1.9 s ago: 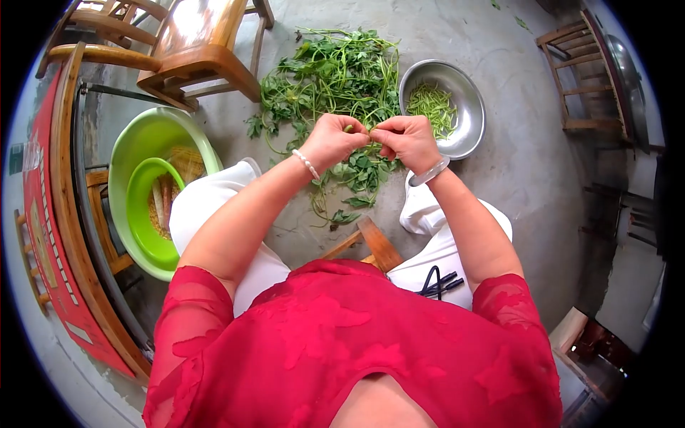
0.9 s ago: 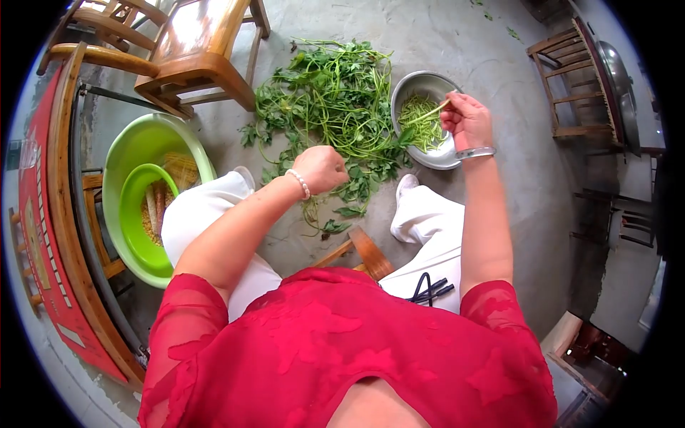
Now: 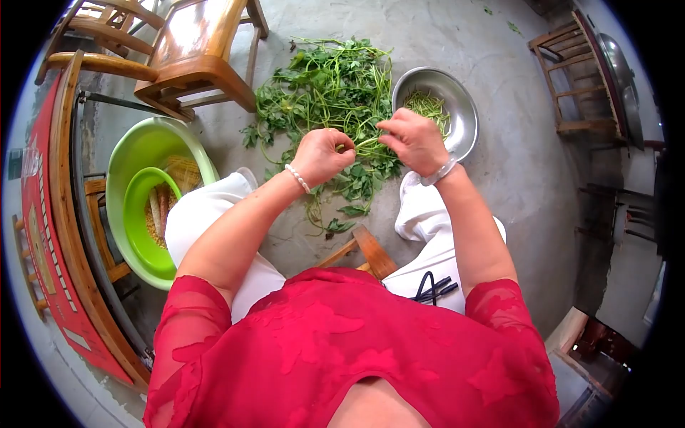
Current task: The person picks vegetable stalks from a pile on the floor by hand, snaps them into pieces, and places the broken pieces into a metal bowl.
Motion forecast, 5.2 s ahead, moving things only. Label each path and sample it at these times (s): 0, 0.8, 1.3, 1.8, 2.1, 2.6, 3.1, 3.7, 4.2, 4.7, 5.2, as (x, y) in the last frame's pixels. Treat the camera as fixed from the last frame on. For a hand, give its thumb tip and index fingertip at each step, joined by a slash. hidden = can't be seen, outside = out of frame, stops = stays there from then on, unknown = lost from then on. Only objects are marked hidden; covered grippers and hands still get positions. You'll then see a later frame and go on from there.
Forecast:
handful of thin green stalks: (366, 142) (373, 150) (368, 147) (364, 137) (366, 135) (353, 136) (348, 141) (346, 149) (373, 148) (353, 162) (356, 162)
left hand: (350, 151)/(350, 148) (359, 156)/(357, 155) (364, 154)/(360, 149) (360, 139)/(357, 131) (360, 140)/(357, 136) (349, 135)/(348, 140) (340, 120)/(341, 126) (318, 106)/(324, 116) (342, 179)/(353, 161) (349, 162)/(347, 165) (350, 166)/(349, 164)
right hand: (386, 137)/(384, 127) (441, 95)/(443, 89) (369, 135)/(371, 137) (366, 143)/(366, 143) (374, 134)/(372, 135) (463, 98)/(469, 88) (346, 171)/(344, 144) (367, 155)/(364, 152) (394, 109)/(388, 110) (402, 112)/(408, 88) (363, 166)/(360, 158)

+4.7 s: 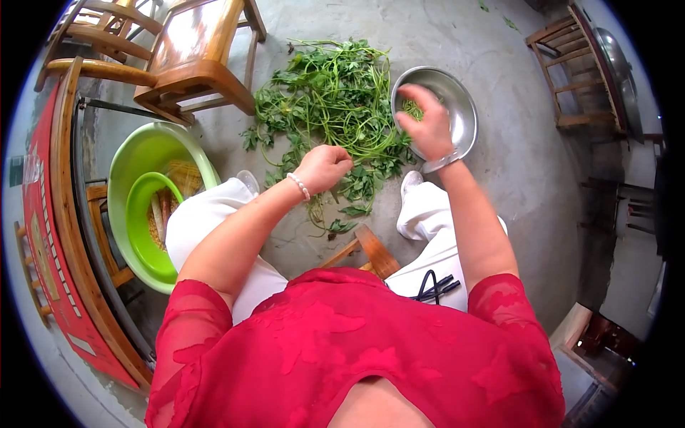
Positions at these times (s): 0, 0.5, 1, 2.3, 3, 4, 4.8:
handful of thin green stalks: (353, 163) (356, 162) (354, 164) (381, 127) (390, 135) (367, 146) (371, 158)
left hand: (350, 163)/(347, 165) (350, 166)/(349, 164) (347, 167)/(346, 165) (334, 160)/(332, 164) (311, 174)/(314, 173) (355, 155)/(352, 151) (362, 163)/(356, 160)
right hand: (401, 112)/(405, 87) (363, 166)/(360, 159) (361, 168)/(363, 166) (453, 83)/(448, 85) (501, 86)/(497, 85) (379, 145)/(379, 142) (441, 87)/(442, 83)

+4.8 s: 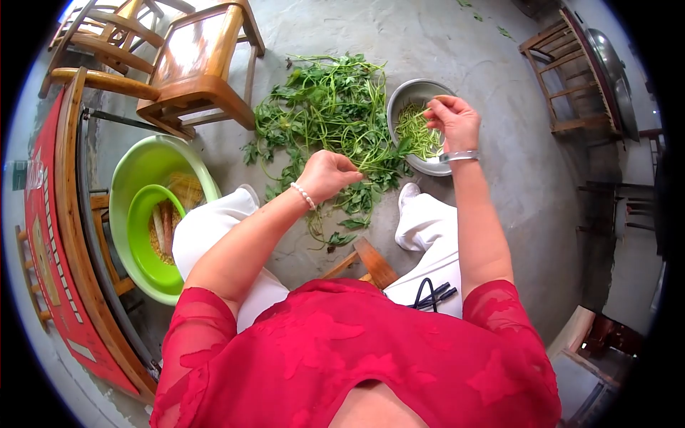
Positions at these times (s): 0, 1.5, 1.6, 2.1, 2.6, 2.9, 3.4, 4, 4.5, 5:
handful of thin green stalks: (367, 171) (365, 146) (366, 151) (424, 108) (368, 142) (373, 143) (365, 149) (367, 158) (364, 157) (360, 156)
left hand: (359, 177)/(352, 174) (350, 149)/(350, 151) (348, 149)/(348, 151) (323, 175)/(318, 174) (351, 158)/(350, 145) (348, 160)/(347, 156) (351, 163)/(350, 159) (356, 168)/(353, 167) (356, 166)/(354, 164) (356, 153)/(356, 150)
right hand: (433, 101)/(434, 97) (375, 141)/(373, 144) (379, 138)/(375, 140) (470, 100)/(464, 100) (399, 117)/(395, 119) (406, 115)/(403, 110) (377, 145)/(378, 146) (443, 103)/(445, 100) (368, 148)/(369, 149) (362, 162)/(361, 160)

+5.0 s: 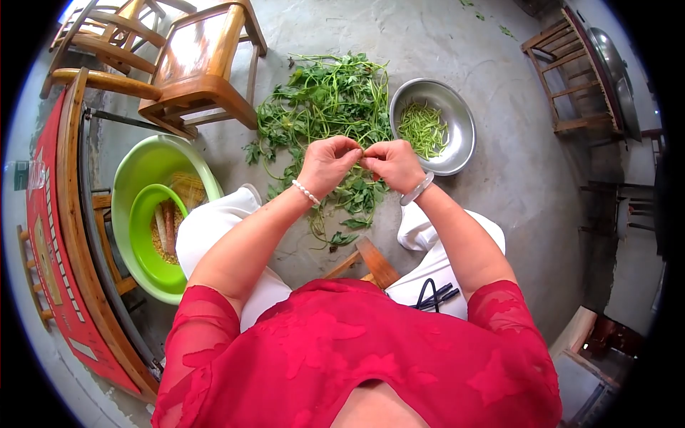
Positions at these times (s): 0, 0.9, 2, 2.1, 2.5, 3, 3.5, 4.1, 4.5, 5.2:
handful of thin green stalks: (362, 155) (422, 113) (369, 147) (368, 145) (377, 145) (371, 142) (364, 149) (368, 147) (401, 127) (367, 158)
left hand: (358, 153)/(358, 149) (333, 151)/(332, 155) (353, 159)/(350, 155) (353, 159)/(350, 156) (360, 167)/(357, 166) (357, 160)/(353, 158) (355, 147)/(353, 143) (355, 157)/(353, 157) (343, 181)/(340, 179) (358, 168)/(353, 161)
right hand: (364, 161)/(363, 160) (449, 100)/(446, 103) (386, 150)/(386, 146) (381, 149)/(382, 152) (400, 120)/(397, 122) (391, 130)/(395, 140) (373, 155)/(374, 152) (384, 133)/(382, 136) (425, 108)/(422, 113) (381, 143)/(380, 144)

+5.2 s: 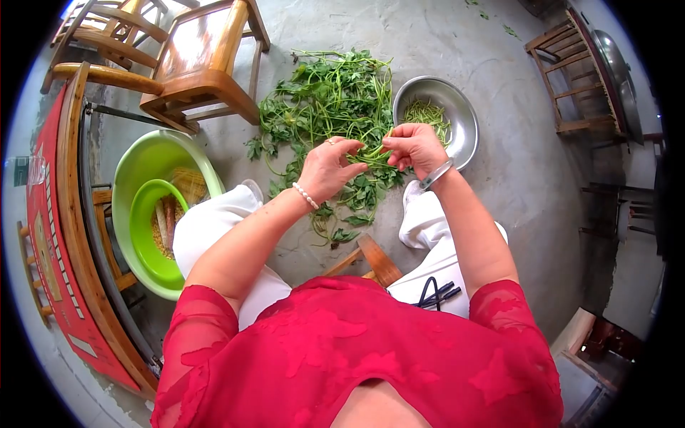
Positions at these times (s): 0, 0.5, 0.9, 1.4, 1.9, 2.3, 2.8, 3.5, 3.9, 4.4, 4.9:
pile of leafy green vines: (331, 108) (331, 108) (331, 108) (331, 108) (331, 108) (331, 108) (331, 108) (331, 108) (331, 108) (331, 108) (298, 93)
left hand: (363, 164)/(358, 157) (355, 155)/(353, 157) (360, 156)/(359, 158) (362, 160)/(360, 163) (365, 161)/(363, 155) (361, 138)/(359, 134) (360, 147)/(358, 153) (334, 221)/(334, 209) (330, 195)/(325, 191) (285, 165)/(279, 170) (292, 176)/(286, 168)
right hand: (386, 140)/(385, 141) (379, 159)/(377, 149) (374, 150)/(374, 156) (421, 110)/(419, 110) (372, 147)/(372, 149) (375, 153)/(376, 149) (381, 139)/(379, 139) (445, 115)/(444, 114) (400, 160)/(398, 159) (368, 157)/(369, 155) (324, 155)/(349, 136)

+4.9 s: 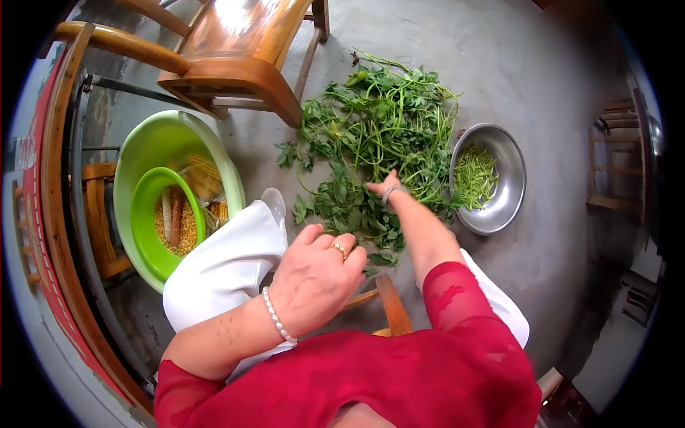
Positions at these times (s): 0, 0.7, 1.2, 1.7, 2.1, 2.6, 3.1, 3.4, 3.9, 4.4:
pile of leafy green vines: (377, 139) (354, 142) (373, 168) stops
long branching green vine: hidden hidden hidden (400, 177) (394, 180) (343, 180) (361, 184) (389, 206) (424, 257) (477, 238)
left hand: (355, 273)/(351, 263) (354, 275)/(343, 269) (358, 277)/(350, 267) (355, 278)/(350, 265) (356, 279)/(353, 265) (357, 275)/(352, 265) (356, 281)/(348, 272) (362, 251)/(351, 241) (391, 272)/(392, 260) (344, 232)/(347, 221)
right hand: (366, 186)/(397, 168) (386, 174)/(374, 156) (422, 242)/(420, 240) (416, 194)/(417, 185) (394, 183)/(397, 187) (345, 194)/(352, 183) (359, 196)/(363, 180) (390, 220)/(389, 199) (427, 290)/(423, 248) (479, 284)/(477, 262)

